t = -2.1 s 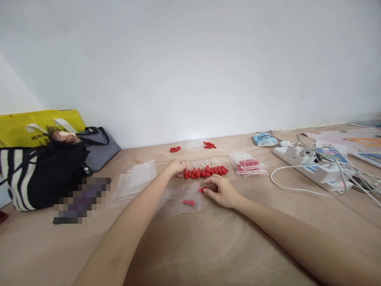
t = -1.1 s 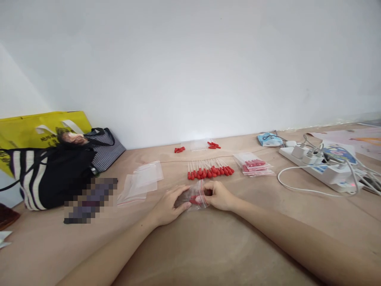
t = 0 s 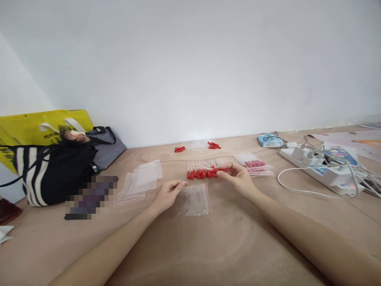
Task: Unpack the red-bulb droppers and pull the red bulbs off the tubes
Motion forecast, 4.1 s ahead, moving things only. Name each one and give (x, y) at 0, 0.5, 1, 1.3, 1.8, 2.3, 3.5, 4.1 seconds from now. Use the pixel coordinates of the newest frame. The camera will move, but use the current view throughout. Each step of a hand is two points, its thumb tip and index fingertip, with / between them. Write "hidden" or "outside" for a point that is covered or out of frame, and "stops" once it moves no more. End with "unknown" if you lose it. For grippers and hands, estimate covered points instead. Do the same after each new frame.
clear zip bag: (190, 200) (190, 200) (190, 200) (190, 200) (187, 202) (188, 207) (138, 185) (133, 192)
clear zip bag: (250, 161) (250, 161) (250, 161) (250, 161) (250, 161) (250, 161) (251, 163) (200, 203)
bunch of red-bulb droppers: (217, 170) (183, 171) stops
left hand: (186, 184)/(190, 185) (189, 166)/(186, 170) (191, 167)/(184, 169) (187, 167)/(179, 172) (179, 175)/(180, 176) (186, 197)/(183, 189) (146, 177)/(146, 174) (179, 192)/(184, 178)
right hand: (219, 173)/(222, 169) (205, 192)/(203, 186) (208, 193)/(206, 195) (207, 194)/(206, 196) (204, 202)/(204, 186) (205, 200)/(201, 194) (257, 161)/(262, 159) (209, 196)/(204, 183)

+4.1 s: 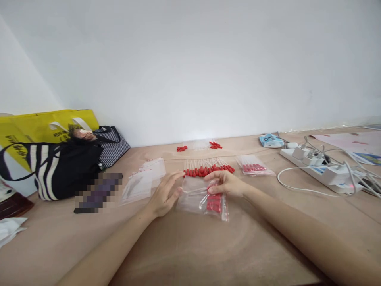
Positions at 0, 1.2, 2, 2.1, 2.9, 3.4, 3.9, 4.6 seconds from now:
clear zip bag: (202, 199) (194, 195) (194, 198) (193, 198) (192, 202) stops
bunch of red-bulb droppers: (211, 206) (200, 201) (200, 202) (200, 202) (199, 206) (198, 206) (198, 207) (198, 201)
left hand: (182, 189)/(186, 176) (201, 206)/(204, 191) (202, 206)/(205, 192) (201, 206)/(205, 191) (206, 194)/(208, 197) (206, 194)/(205, 198) (205, 194)/(202, 200) (194, 202)/(200, 191)
right hand: (210, 193)/(206, 181) (212, 199)/(213, 200) (212, 197)/(212, 199) (212, 197)/(212, 200) (212, 198)/(218, 203) (209, 198)/(212, 202) (211, 196)/(213, 203) (211, 195)/(216, 202)

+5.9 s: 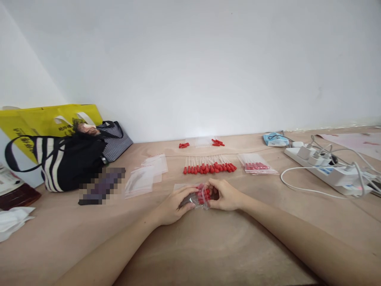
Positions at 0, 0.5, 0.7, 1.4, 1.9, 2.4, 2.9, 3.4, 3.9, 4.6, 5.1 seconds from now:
bunch of red-bulb droppers: (204, 195) (214, 191) (215, 189) (213, 172) (181, 168) stops
bunch of red-bulb droppers: hidden (199, 188) (200, 188) (198, 187) (198, 187) (198, 187) (198, 187) (198, 186) (199, 190) (216, 193) (239, 166)
left hand: (194, 205)/(200, 191) (193, 204)/(200, 193) (193, 204)/(200, 193) (199, 179)/(205, 183) (186, 164)/(186, 169) (187, 163)/(181, 165) (185, 167)/(181, 167) (187, 185)/(189, 180) (195, 205)/(199, 184) (195, 206)/(199, 189) (194, 206)/(199, 192)
right hand: (207, 206)/(206, 194) (216, 200)/(215, 189) (218, 194)/(219, 186) (217, 177)/(219, 175) (212, 186)/(207, 184) (213, 190)/(208, 189) (213, 189)/(208, 187) (212, 190)/(210, 191) (207, 197)/(206, 190) (219, 198)/(219, 191) (244, 166)/(245, 162)

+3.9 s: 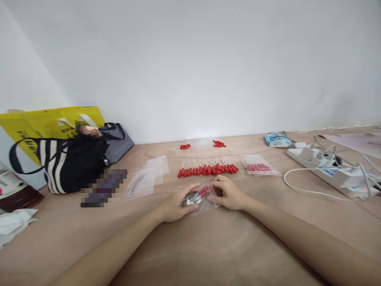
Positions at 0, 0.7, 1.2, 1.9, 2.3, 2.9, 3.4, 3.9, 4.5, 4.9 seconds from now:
clear zip bag: (198, 199) (200, 200) (199, 200) (195, 201) (195, 201) (195, 201) (198, 199) (161, 177) (150, 172) (146, 178)
clear zip bag: (257, 164) (257, 164) (257, 164) (257, 164) (257, 164) (257, 164) (257, 163) (255, 162) (263, 153) (211, 201)
bunch of red-bulb droppers: (202, 192) (219, 195) (241, 168) (207, 182) (199, 166) (198, 168) (198, 168) hidden hidden hidden
bunch of red-bulb droppers: hidden hidden hidden hidden hidden hidden hidden hidden (266, 157) (217, 201)
left hand: (197, 207)/(201, 186) (197, 208)/(201, 191) (197, 208)/(201, 194) (207, 176)/(207, 178) (201, 164)/(200, 162) (204, 168)/(198, 162) (201, 195)/(199, 181) (164, 167)/(161, 167) (158, 179)/(155, 171) (163, 173)/(165, 172)
right hand: (209, 198)/(208, 192) (221, 199)/(222, 193) (246, 167)/(248, 164) (214, 193)/(205, 186) (238, 164)/(237, 165) (244, 161)/(244, 163) (247, 166)/(249, 163) (248, 168)/(248, 168) (279, 142)/(279, 145) (217, 174)/(222, 182)

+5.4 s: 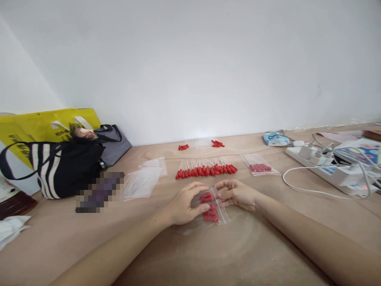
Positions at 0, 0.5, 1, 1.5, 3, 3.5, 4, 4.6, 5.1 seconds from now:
clear zip bag: (201, 213) (200, 212) (202, 211) (201, 211) (195, 213) (196, 209) (195, 212) (198, 202) (197, 199)
bunch of red-bulb droppers: (208, 215) (208, 217) (208, 217) (208, 217) (203, 211) (202, 210) (201, 211) (205, 203) (206, 201)
left hand: (208, 206)/(211, 191) (217, 213)/(220, 197) (216, 212)/(221, 196) (216, 212)/(222, 196) (207, 193)/(208, 198) (209, 196)/(210, 199) (209, 198)/(206, 202) (201, 195)/(204, 185) (201, 206)/(205, 188)
right hand: (217, 197)/(216, 188) (220, 204)/(214, 188) (221, 207)/(214, 188) (219, 204)/(214, 187) (216, 200)/(212, 202) (214, 200)/(219, 206) (212, 201)/(215, 205) (216, 200)/(218, 201) (213, 199)/(209, 195)

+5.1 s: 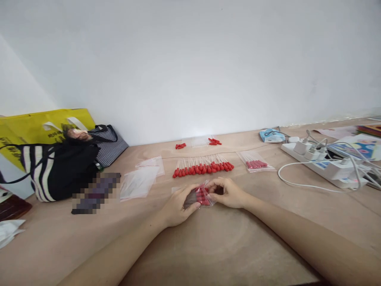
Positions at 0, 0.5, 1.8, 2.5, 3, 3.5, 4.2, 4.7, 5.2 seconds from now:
clear zip bag: (193, 197) (192, 196) (197, 196) (195, 201) (198, 196) (198, 197) (201, 197) stops
bunch of red-bulb droppers: (202, 199) (203, 196) (217, 192) (193, 179) (183, 164) (183, 167) (181, 170) stops
bunch of red-bulb droppers: hidden hidden (205, 188) (204, 188) (203, 188) (203, 188) (203, 188) (205, 194) (220, 191)
left hand: (198, 204)/(202, 186) (199, 203)/(201, 188) (198, 204)/(204, 189) (193, 171)/(198, 179) (188, 156)/(188, 159) (189, 156)/(187, 158) (193, 193)/(196, 182) (196, 201)/(202, 189) (196, 201)/(200, 189)
right hand: (209, 197)/(206, 193) (209, 208)/(207, 197) (213, 188)/(217, 184) (199, 188)/(196, 190) (222, 186)/(216, 184) (221, 187)/(217, 188) (216, 190)/(213, 189) (211, 198)/(212, 189) (223, 197)/(225, 188)

